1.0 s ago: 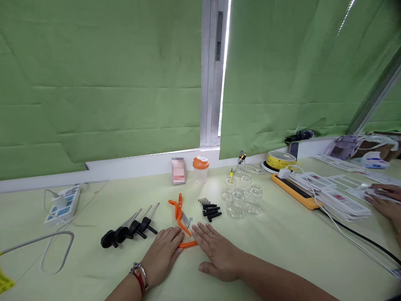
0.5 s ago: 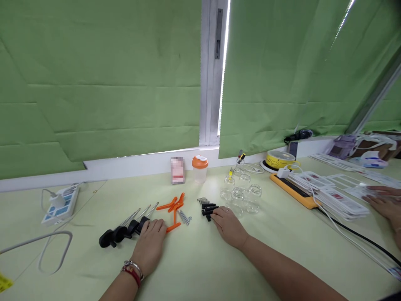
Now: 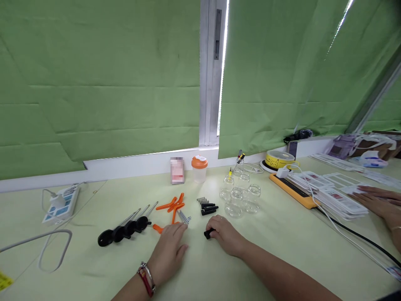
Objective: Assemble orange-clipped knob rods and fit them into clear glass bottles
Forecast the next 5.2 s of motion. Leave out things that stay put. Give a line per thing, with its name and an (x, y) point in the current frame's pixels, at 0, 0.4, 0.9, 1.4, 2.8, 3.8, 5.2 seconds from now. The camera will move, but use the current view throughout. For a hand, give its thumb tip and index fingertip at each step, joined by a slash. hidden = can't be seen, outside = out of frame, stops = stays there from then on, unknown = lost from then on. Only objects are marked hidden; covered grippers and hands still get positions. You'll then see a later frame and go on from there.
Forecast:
black L-shaped plastic tube: (209, 232) (194, 237) (190, 238) stops
black L-shaped plastic tube: (209, 212) (209, 212) (204, 212) (202, 221) (200, 218) stops
black L-shaped plastic tube: (212, 208) (212, 208) (204, 209) (204, 218) (205, 215) stops
black L-shaped plastic tube: (208, 205) (208, 205) (203, 205) (200, 214) stops
small metal spring: hidden hidden hidden hidden (204, 201) (194, 231) (213, 264)
left hand: (184, 243)/(190, 227) (197, 238)/(196, 237) (193, 236)/(191, 241) stops
right hand: (213, 233)/(208, 234) (200, 233)/(197, 234) (208, 216)/(206, 205) (209, 224)/(202, 214) (210, 208)/(206, 208) (200, 234)/(192, 230) (209, 268)/(203, 269)

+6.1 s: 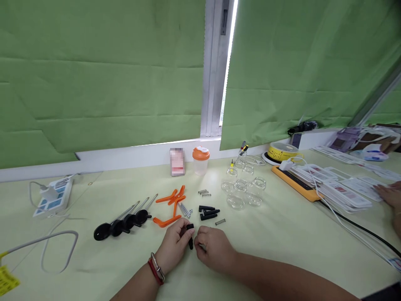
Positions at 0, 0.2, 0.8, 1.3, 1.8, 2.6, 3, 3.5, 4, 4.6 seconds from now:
black L-shaped plastic tube: (190, 235) (191, 236) (193, 241) (194, 239) (195, 238) (195, 239) (196, 244) (195, 243) (185, 250) (187, 261)
black L-shaped plastic tube: (209, 217) (209, 217) (209, 217) (209, 217) (209, 217) (209, 217) (209, 217) (209, 217) (209, 217) (206, 226)
small metal spring: (202, 247) (204, 240) (195, 229) hidden hidden hidden hidden hidden hidden hidden
small metal spring: (220, 222) (220, 222) (220, 222) (218, 222) (217, 222) (197, 225) hidden hidden hidden hidden
left hand: (195, 229)/(192, 233) (196, 231)/(193, 234) (198, 235)/(197, 235) (197, 234)/(196, 234) (198, 237)/(196, 234) (199, 239)/(198, 236) (199, 236)/(198, 236) (199, 237)/(199, 233) (190, 239)/(188, 237) (189, 233)/(189, 223)
right hand: (200, 245)/(195, 249) (202, 239)/(200, 243) (196, 228)/(195, 231) (208, 214)/(205, 218) (218, 222)/(209, 224) (196, 226)/(194, 222) (198, 236)/(191, 237) (197, 232)/(191, 234) (212, 208)/(208, 208) (211, 224)/(210, 225)

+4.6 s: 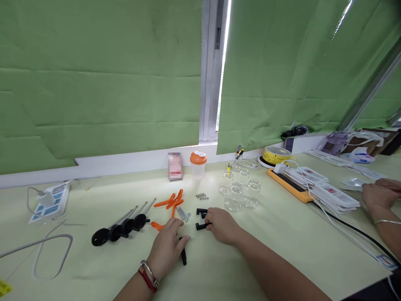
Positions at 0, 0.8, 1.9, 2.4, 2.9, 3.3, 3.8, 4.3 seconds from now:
black L-shaped plastic tube: (202, 226) (193, 243) (190, 242) (192, 243) (191, 241) stops
small metal spring: (204, 198) (201, 198) (204, 226) (203, 226) (207, 230) (204, 224) stops
left hand: (187, 236)/(187, 226) (194, 241)/(197, 236) (193, 241)/(198, 235) (194, 247)/(202, 240) (194, 245)/(199, 232) (194, 245)/(195, 242) stops
right hand: (209, 227)/(207, 228) (205, 202)/(201, 202) (204, 223)/(202, 220) (205, 225)/(202, 222) (206, 224)/(204, 223) (203, 225)/(200, 226) (201, 225)/(200, 229) (201, 224)/(200, 230)

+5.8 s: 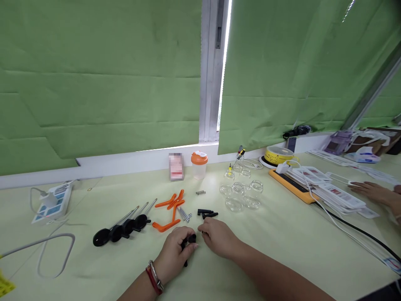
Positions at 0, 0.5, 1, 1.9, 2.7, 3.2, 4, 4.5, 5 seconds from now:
black L-shaped plastic tube: (185, 263) (185, 263) (185, 263) (183, 250) (183, 251) (182, 249) hidden hidden hidden
black L-shaped plastic tube: (191, 239) (190, 241) (187, 242) (197, 245) (192, 247) (189, 257) stops
black L-shaped plastic tube: (210, 215) (210, 215) (210, 215) (210, 215) (210, 215) (209, 222) (194, 248) stops
left hand: (195, 243)/(196, 241) (195, 243)/(197, 238) (193, 243)/(197, 241) (183, 265)/(193, 230) (181, 267)/(194, 233) (192, 260)/(193, 229) (199, 246)/(200, 246) stops
right hand: (206, 235)/(204, 240) (199, 230)/(193, 227) (198, 242)/(194, 242) (194, 238)/(194, 236) (196, 231)/(196, 230) (212, 226)/(209, 223) (208, 200)/(203, 197) (206, 197)/(202, 197) (206, 196)/(204, 196)

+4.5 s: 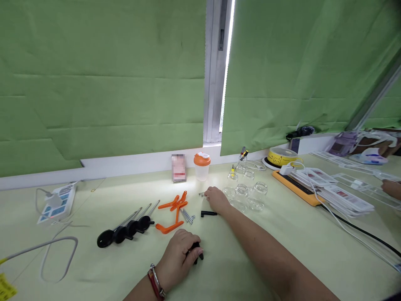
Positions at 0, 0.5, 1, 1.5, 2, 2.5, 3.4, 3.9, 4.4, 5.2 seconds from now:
small metal spring: (204, 195) (205, 195) (216, 204) (225, 220) (212, 228) (209, 231) (211, 228) (215, 231) (214, 236) hidden
left hand: (201, 248)/(202, 247) (202, 248)/(203, 246) (201, 248)/(203, 247) (201, 248)/(202, 247) (201, 247)/(202, 246) (201, 247)/(202, 246) (205, 251)/(205, 249) (207, 252)/(207, 251) (208, 252)/(206, 252) (207, 251)/(202, 257)
right hand: (210, 198)/(205, 198) (209, 197)/(207, 197) (222, 210)/(214, 206) (230, 229)/(220, 220) (214, 238)/(210, 228) (212, 238)/(207, 233) (213, 227)/(212, 226) (216, 233)/(214, 234) (210, 238)/(207, 242) (203, 240)/(201, 243)

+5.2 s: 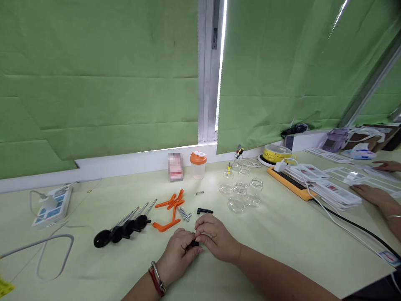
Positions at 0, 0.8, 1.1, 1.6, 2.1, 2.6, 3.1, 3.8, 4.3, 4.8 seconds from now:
small metal spring: hidden (209, 227) (207, 226) (197, 232) hidden hidden hidden hidden hidden hidden
left hand: (202, 247)/(197, 252) (203, 246)/(201, 249) (203, 246)/(200, 249) (201, 246)/(198, 251) (200, 246)/(196, 251) (200, 244)/(198, 250) (200, 245)/(198, 251) (196, 268)/(196, 232) (198, 265)/(196, 237) (198, 264)/(194, 235)
right hand: (198, 236)/(196, 239) (208, 219)/(204, 222) (212, 228)/(203, 226) (200, 231)/(194, 226) (199, 237)/(194, 233) (200, 242)/(192, 242) (199, 246)/(195, 248) (199, 231)/(200, 229) (189, 235)/(191, 235) (208, 213)/(205, 211)

